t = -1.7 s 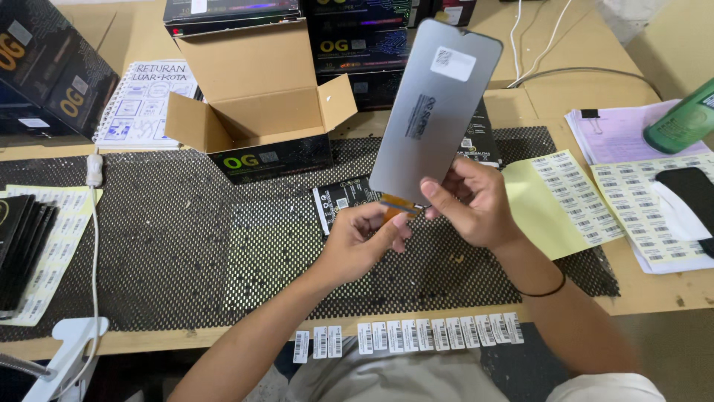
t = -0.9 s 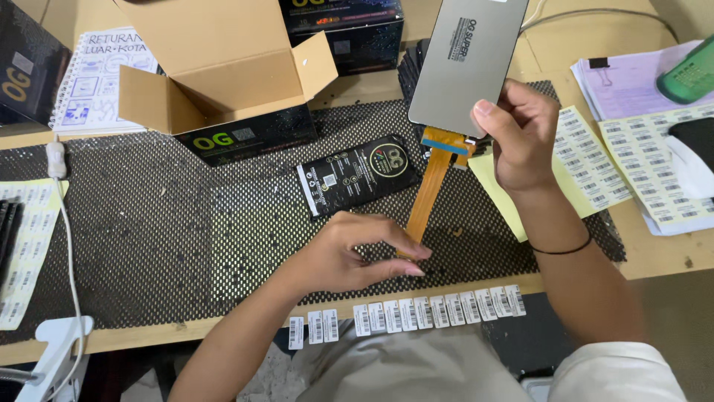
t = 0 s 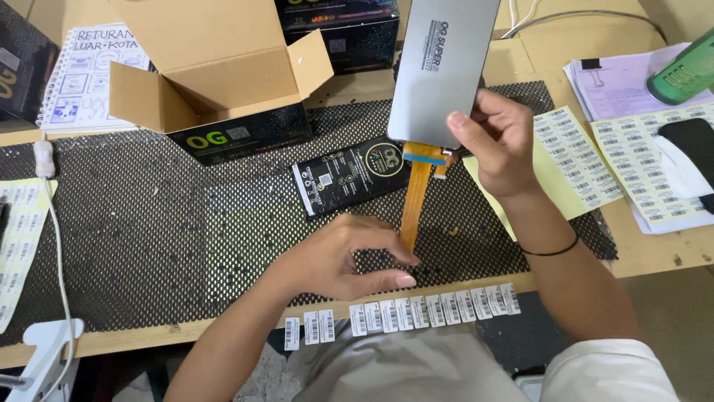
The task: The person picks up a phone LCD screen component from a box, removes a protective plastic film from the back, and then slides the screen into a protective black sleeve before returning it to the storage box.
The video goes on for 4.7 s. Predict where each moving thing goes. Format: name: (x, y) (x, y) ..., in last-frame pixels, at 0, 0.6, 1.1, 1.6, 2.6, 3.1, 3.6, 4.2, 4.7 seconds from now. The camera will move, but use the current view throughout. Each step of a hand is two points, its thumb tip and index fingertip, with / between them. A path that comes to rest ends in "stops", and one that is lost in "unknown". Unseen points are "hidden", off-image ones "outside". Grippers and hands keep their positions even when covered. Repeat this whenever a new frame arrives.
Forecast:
phone LCD screen with orange flex cable: (446, 50) (438, 57) (392, 104) (384, 122) (365, 150) (369, 148) (347, 117) (390, 147) (323, 86)
clear printed protective film: hidden hidden hidden hidden hidden hidden (347, 117) (390, 147) (362, 193)
left hand: (418, 291)/(414, 279) (411, 278)/(413, 262) (381, 208)/(421, 245) (384, 217)/(400, 220) (390, 212)/(399, 207) (379, 201)/(388, 198) (289, 158)/(277, 136) (377, 207)/(373, 157) (337, 175)/(317, 147)
right hand: (448, 124)/(453, 144) (437, 132)/(433, 140) (432, 168)/(429, 202) (418, 179)/(435, 213) (401, 174)/(398, 206) (399, 187)/(383, 205) (427, 129)/(418, 117) (422, 138)/(421, 147) (439, 214)/(440, 211)

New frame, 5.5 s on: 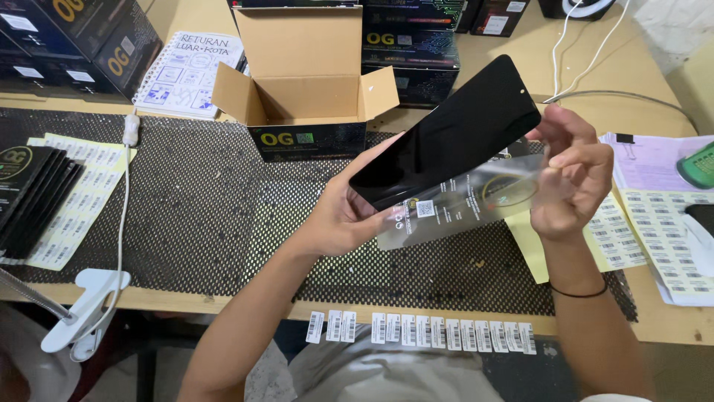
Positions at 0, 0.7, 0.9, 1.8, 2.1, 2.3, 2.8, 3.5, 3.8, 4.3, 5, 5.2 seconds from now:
phone LCD screen with orange flex cable: (446, 136) (440, 143) (436, 141) (411, 145) (407, 140) (403, 151) (402, 146) (417, 199) (414, 192) (421, 169) (423, 156) (416, 148)
clear printed protective film: (463, 203) (453, 198) (447, 200) (406, 209) (402, 206) (401, 213) (402, 209) (429, 185) (424, 174) (427, 175) (429, 156) (416, 148)
left hand: (404, 220)/(402, 146) (393, 214)/(395, 141) (389, 212)/(394, 139) (364, 209)/(372, 128) (356, 208)/(365, 132) (355, 216)/(367, 142) (350, 210)/(359, 149) (384, 202)/(408, 178) (377, 178)/(402, 165) (380, 174)/(398, 166) (372, 158)/(396, 150) (360, 155)/(388, 146)
right hand: (550, 171)/(562, 170) (541, 179)/(547, 174) (535, 182)/(544, 177) (493, 208)/(498, 204) (487, 205)/(491, 202) (487, 212)/(489, 211) (486, 205)/(487, 202) (496, 161)/(493, 169) (498, 160)/(495, 166) (497, 161)/(503, 163) (502, 153)/(505, 152) (532, 139)/(534, 142)

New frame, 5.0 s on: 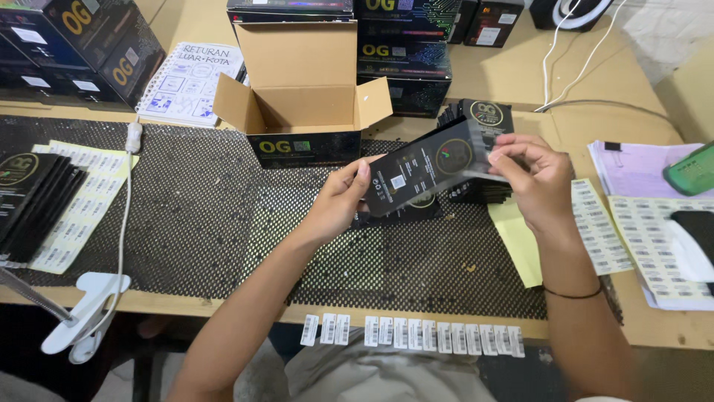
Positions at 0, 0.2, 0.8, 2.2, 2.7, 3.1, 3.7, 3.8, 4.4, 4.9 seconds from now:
phone LCD screen with orange flex cable: (419, 168) (413, 159) (429, 160) (427, 170) (422, 183) (433, 188) (449, 201) (447, 203) (436, 171) (436, 177)
clear printed protective film: (426, 168) (413, 159) (429, 160) (427, 170) (422, 183) (433, 188) hidden hidden hidden hidden
left hand: (371, 169)/(394, 162) (359, 166)/(386, 157) (380, 179)/(401, 156) (374, 175)/(397, 161) (357, 164)/(390, 157) (367, 167)/(402, 163) (393, 201)/(428, 218) (423, 239)/(439, 230) (413, 221)/(423, 195) (421, 239)/(426, 200)
right hand: (496, 165)/(500, 164) (524, 152)/(526, 155) (409, 238)/(392, 214) (488, 170)/(475, 151) (476, 191)/(479, 168) (485, 183)/(492, 177) (474, 189)/(486, 171) (473, 189)/(484, 171) (456, 198)/(458, 162) (452, 203)/(448, 176)

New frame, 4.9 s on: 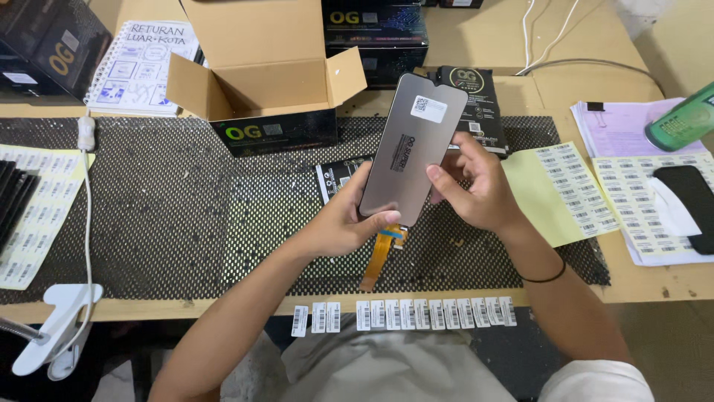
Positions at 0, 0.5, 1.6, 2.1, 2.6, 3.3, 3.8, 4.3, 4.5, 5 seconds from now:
phone LCD screen with orange flex cable: (413, 151) (414, 152) (425, 133) (431, 132) (425, 136) (420, 134) (421, 134) (417, 131) (415, 134) (410, 135)
left hand: (401, 219)/(404, 176) (402, 219)/(401, 172) (414, 228)/(414, 237) (386, 224)/(402, 234) (409, 235)/(419, 221) (409, 232)/(413, 220) (408, 232)/(413, 220) (409, 225)/(414, 215) (406, 225)/(410, 214) (403, 226)/(408, 211)
right hand: (431, 177)/(426, 149) (430, 177)/(426, 154) (435, 166)/(433, 158) (439, 161)/(436, 154) (430, 165)/(429, 157) (423, 164)/(423, 149) (419, 178)/(425, 147) (415, 199)/(422, 148) stops

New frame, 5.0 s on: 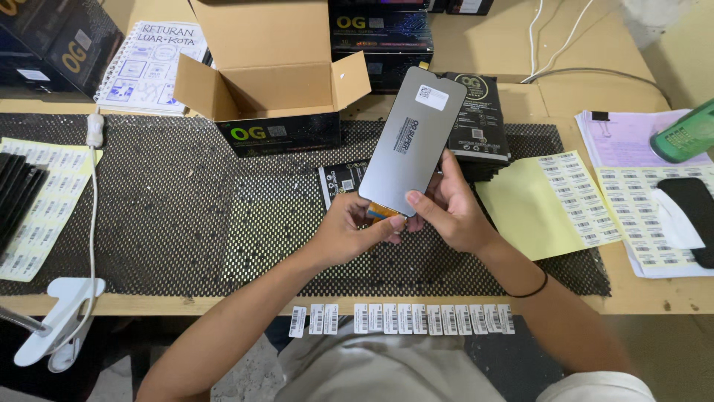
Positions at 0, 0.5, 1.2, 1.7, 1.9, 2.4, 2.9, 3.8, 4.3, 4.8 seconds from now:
left hand: (403, 231)/(409, 217) (404, 230)/(410, 216) (404, 233)/(410, 219) (404, 236)/(410, 229) (401, 235)/(410, 234) (399, 230)/(409, 228) (398, 231)/(408, 228) (398, 222)/(405, 227) (398, 223)/(405, 227) (402, 229)/(403, 242)
right hand: (414, 200)/(416, 154) (413, 201)/(416, 154) (413, 203)/(417, 154) (415, 206)/(422, 153) (417, 206)/(422, 155) (415, 203)/(422, 154) (414, 203)/(420, 155) (413, 201)/(421, 149) (412, 201)/(421, 150) (414, 211)/(429, 147)

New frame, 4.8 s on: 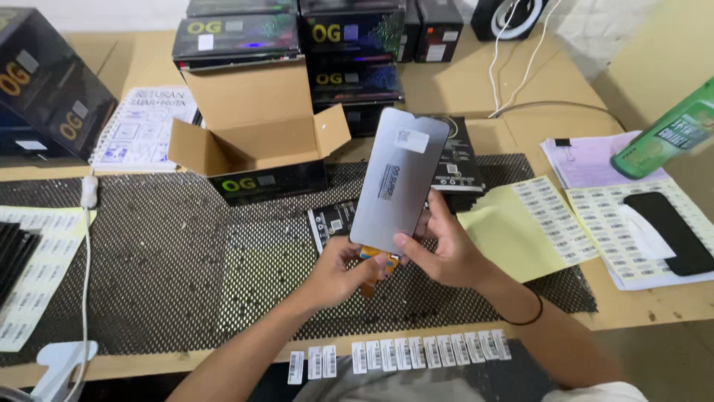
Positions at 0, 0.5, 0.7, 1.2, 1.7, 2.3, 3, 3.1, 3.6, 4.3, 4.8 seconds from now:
phone LCD screen with orange flex cable: (399, 182) (399, 191) (399, 192) (398, 194) (398, 197) (399, 191) (402, 179) (402, 179) (398, 181) stops
left hand: (390, 265)/(392, 277) (383, 266)/(388, 273) (382, 266)/(387, 270) (387, 264)/(392, 266) (388, 265)/(390, 270) (387, 264)/(393, 257) (392, 262)/(397, 255) (392, 262)/(398, 255) (390, 267)/(394, 262) (389, 277)/(392, 273) (387, 268)/(393, 262)
right hand: (399, 247)/(407, 186) (399, 254)/(402, 206) (396, 254)/(401, 203) (397, 251)/(400, 210) (396, 256)/(403, 226) (393, 249)/(399, 212) (400, 245)/(404, 202) (400, 244)/(402, 201) (399, 245)/(400, 196) (400, 246)/(401, 199) (396, 245)/(396, 189)

